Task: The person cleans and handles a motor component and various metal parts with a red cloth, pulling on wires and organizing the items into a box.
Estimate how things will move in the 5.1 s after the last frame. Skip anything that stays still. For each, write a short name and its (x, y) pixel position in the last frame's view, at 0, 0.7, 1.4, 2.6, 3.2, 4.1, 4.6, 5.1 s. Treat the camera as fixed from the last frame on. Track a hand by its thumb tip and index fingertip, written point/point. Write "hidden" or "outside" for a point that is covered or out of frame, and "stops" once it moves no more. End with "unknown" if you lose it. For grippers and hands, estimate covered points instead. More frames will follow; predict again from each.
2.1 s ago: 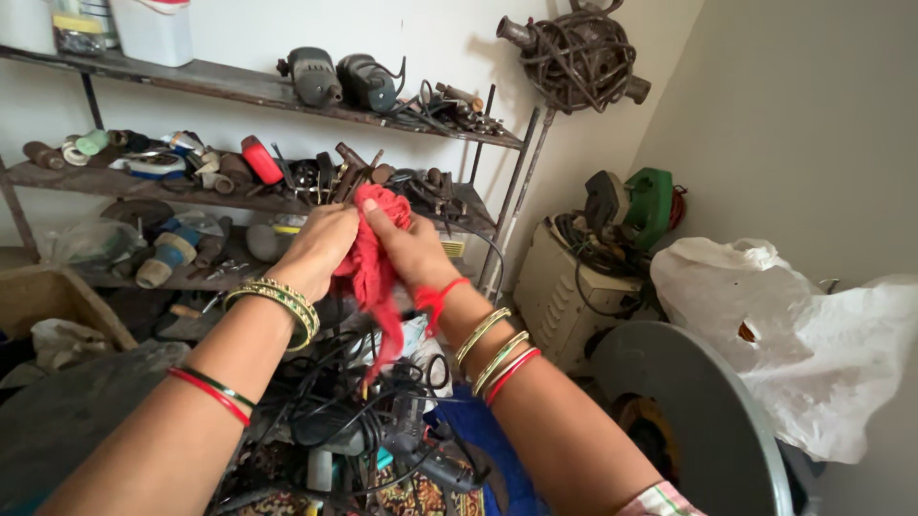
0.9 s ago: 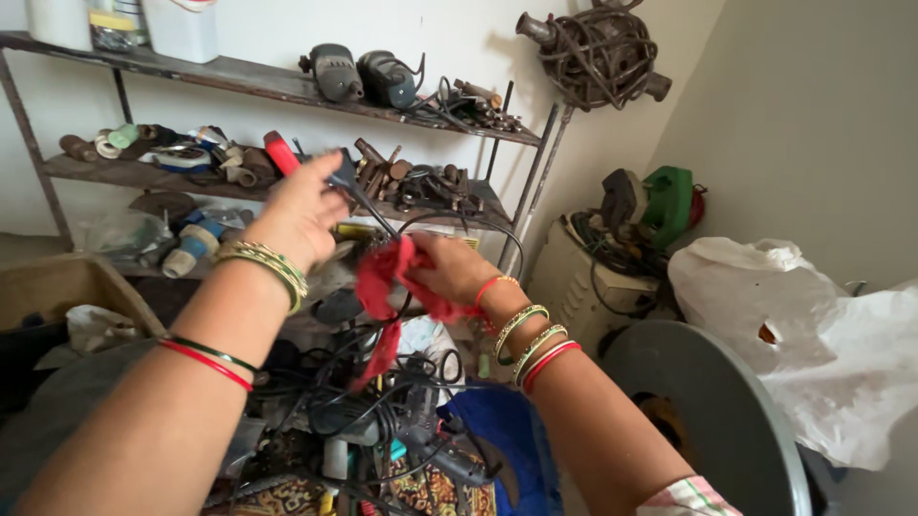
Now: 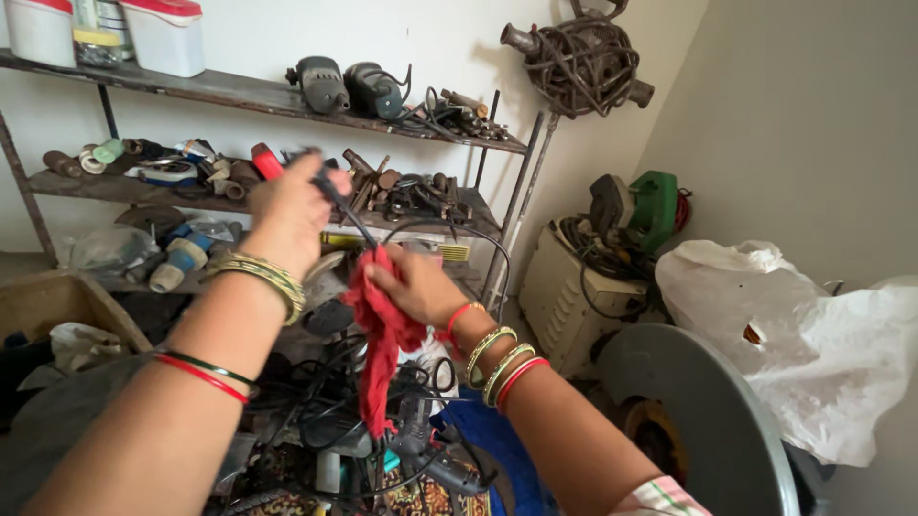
red cloth: (379, 318) (385, 313) (389, 325) (380, 316) (384, 308) (380, 308) (387, 326) (398, 386)
black power cord with plug: (351, 218) (353, 228) (359, 218) (396, 218) (408, 214) (386, 209) (404, 223) (419, 220)
left hand: (315, 154)/(320, 165) (284, 193)/(300, 184) (324, 188)/(358, 228) (384, 206)/(377, 215) (376, 194)/(395, 212) (374, 188)/(385, 207) (360, 200)/(363, 220) (332, 181)/(340, 198)
right hand: (372, 271)/(377, 265) (386, 280)/(396, 271) (376, 258)/(382, 241) (373, 247)/(391, 246) (383, 215)/(361, 231) (367, 204)/(365, 219) (360, 236)/(373, 239) (354, 237)/(365, 225)

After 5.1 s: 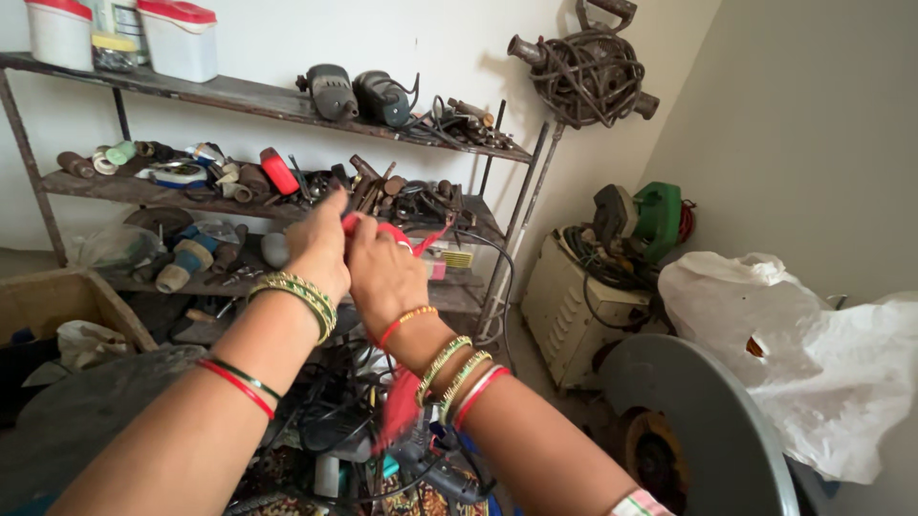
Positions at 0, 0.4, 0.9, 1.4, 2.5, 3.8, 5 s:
red cloth: (400, 394) (364, 344) (390, 317) (385, 353) (412, 323) (415, 343) (402, 344)
black power cord with plug: (423, 229) (318, 243) (360, 214) (315, 231) (355, 244) (392, 236) (357, 236)
left hand: (338, 190)/(346, 207) (295, 196)/(313, 213) (358, 203)/(363, 213) (279, 175)/(302, 178) (316, 224)/(336, 211) (344, 228)/(358, 219) (328, 190)/(347, 189)
right hand: (359, 246)/(370, 234) (336, 273)/(331, 268) (380, 225)/(382, 228) (348, 251)/(353, 253) (388, 264)/(388, 270) (368, 267)/(379, 258) (378, 285)/(388, 256)

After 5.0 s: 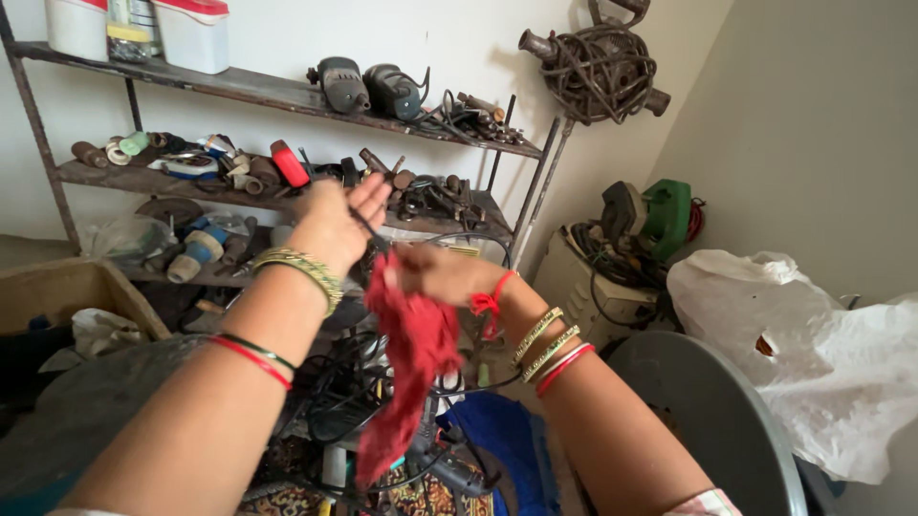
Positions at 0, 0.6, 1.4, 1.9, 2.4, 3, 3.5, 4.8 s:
red cloth: (410, 337) (389, 319) (404, 348) (379, 316) (413, 361) (395, 345) (381, 349) (385, 345)
black power cord with plug: (367, 229) (385, 202) (353, 238) (384, 212) (353, 234) (371, 240) (361, 223) (358, 226)
left hand: (339, 182)/(357, 182) (401, 210)/(401, 209) (307, 167)/(329, 177) (380, 183)/(399, 203) (295, 188)/(303, 178) (330, 201)/(344, 195) (340, 193)/(361, 188) (328, 191)/(339, 183)
right hand: (388, 278)/(397, 249) (383, 233)/(380, 236) (388, 308)/(400, 295) (378, 236)/(384, 228) (402, 300)/(400, 292) (401, 291)/(397, 277) (376, 257)/(384, 251) (378, 265)/(387, 266)

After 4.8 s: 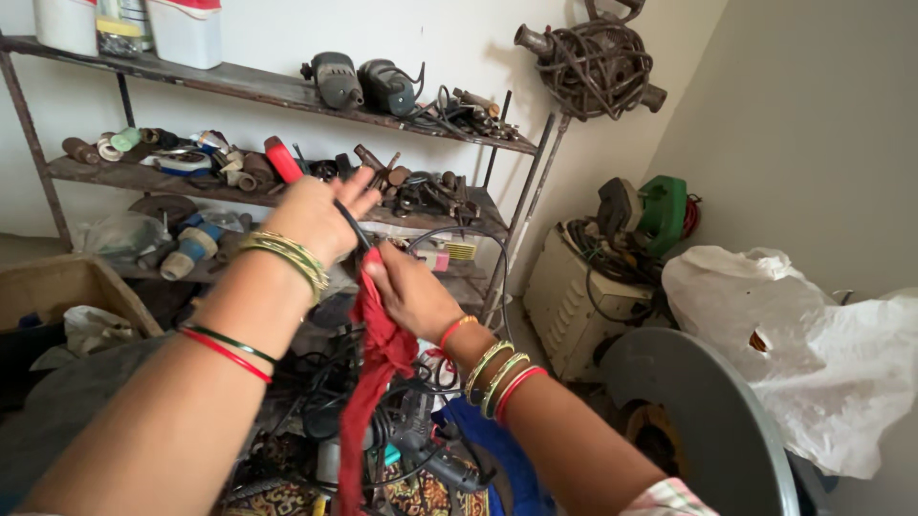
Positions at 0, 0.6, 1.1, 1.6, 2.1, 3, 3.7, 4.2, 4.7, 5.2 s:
red cloth: (380, 344) (392, 345) (396, 350) (391, 328) (416, 328) (376, 341) (358, 339) (413, 350) (430, 354) (390, 328)
black power cord with plug: (353, 225) (354, 231) (364, 229) (357, 219) (364, 213) (356, 210) (364, 229) (375, 234) (363, 232) (362, 221)
left hand: (322, 191)/(333, 182) (313, 196)/(329, 190) (330, 192)/(338, 186) (327, 191)/(329, 189) (281, 165)/(315, 168) (328, 183)/(335, 171) (314, 172)/(320, 161) (329, 181)/(343, 178) (307, 175)/(314, 170) (282, 147)/(290, 142)
right hand: (372, 264)/(381, 265) (375, 274)/(387, 270) (378, 257)/(389, 259) (359, 259)/(372, 250) (386, 252)/(401, 247) (363, 256)/(376, 253) (361, 264)/(370, 266) (375, 270)/(387, 269) (399, 288)/(405, 275) (385, 270)/(396, 257)

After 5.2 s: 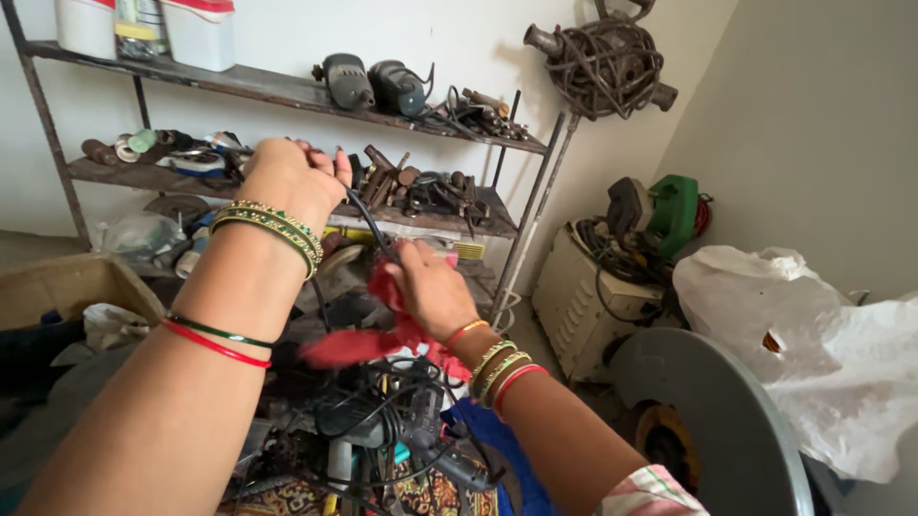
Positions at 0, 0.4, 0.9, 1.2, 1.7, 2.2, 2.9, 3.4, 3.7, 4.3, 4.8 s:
red cloth: (396, 327) (420, 342) (407, 331) (377, 321) (400, 348) (397, 339) (420, 337) (404, 343) (402, 337) (368, 353) (398, 319)
black power cord with plug: (369, 221) (372, 210) (386, 224) (362, 204) (379, 222) (381, 188) (374, 232) (388, 236) (389, 223) (363, 216) (393, 208)
left hand: (290, 147)/(297, 142) (322, 179)/(346, 178) (303, 162)/(316, 169) (273, 145)/(293, 145) (339, 194)/(354, 191) (290, 126)/(314, 131) (305, 118)/(326, 131) (339, 164)/(344, 166) (363, 164)/(363, 173) (291, 124)/(291, 132) (392, 182)/(398, 182)
right hand: (391, 270)/(402, 257) (381, 243)/(386, 226) (403, 247)/(415, 251) (383, 243)/(389, 228) (379, 238)/(391, 235) (380, 253)/(397, 266) (386, 256)/(402, 254) (400, 271)/(414, 272) (391, 245)/(403, 239) (377, 262)/(389, 280) (387, 220)/(407, 238)

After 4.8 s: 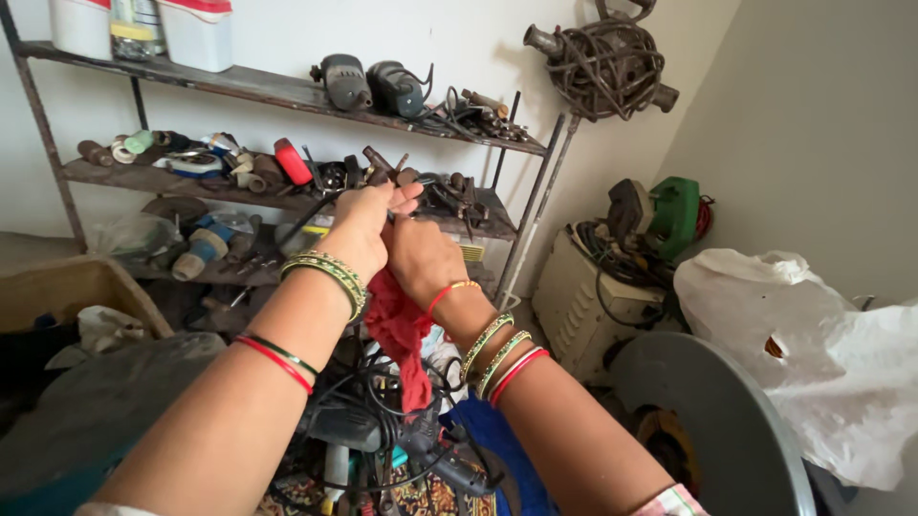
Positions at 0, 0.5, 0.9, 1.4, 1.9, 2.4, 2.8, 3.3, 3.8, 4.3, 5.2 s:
red cloth: (397, 324) (422, 348) (392, 315) (399, 364) (394, 353) (414, 347) (448, 359) (402, 296) (409, 317) (401, 302) (387, 293)
black power cord with plug: (392, 214) (384, 194) (400, 212) (389, 199) (407, 209) (390, 190) (386, 228) (385, 226) (371, 219) (383, 221) (397, 193)
left hand: (390, 187)/(396, 187) (317, 114)/(340, 109) (369, 144)/(378, 155) (314, 135)/(323, 147) (393, 168)/(406, 187) (291, 113)/(323, 120) (326, 115)/(345, 152) (340, 181)/(351, 176) (321, 173)/(326, 171) (323, 164)/(330, 165) (333, 155)/(337, 149)
right hand: (385, 226)/(405, 243) (406, 276)/(416, 281) (406, 237)/(418, 238) (375, 273)/(396, 290) (394, 267)/(410, 268) (412, 270)/(427, 282) (402, 261)/(424, 273) (394, 249)/(408, 239) (382, 240)/(394, 232) (392, 248)/(401, 235) (399, 221)/(398, 236)

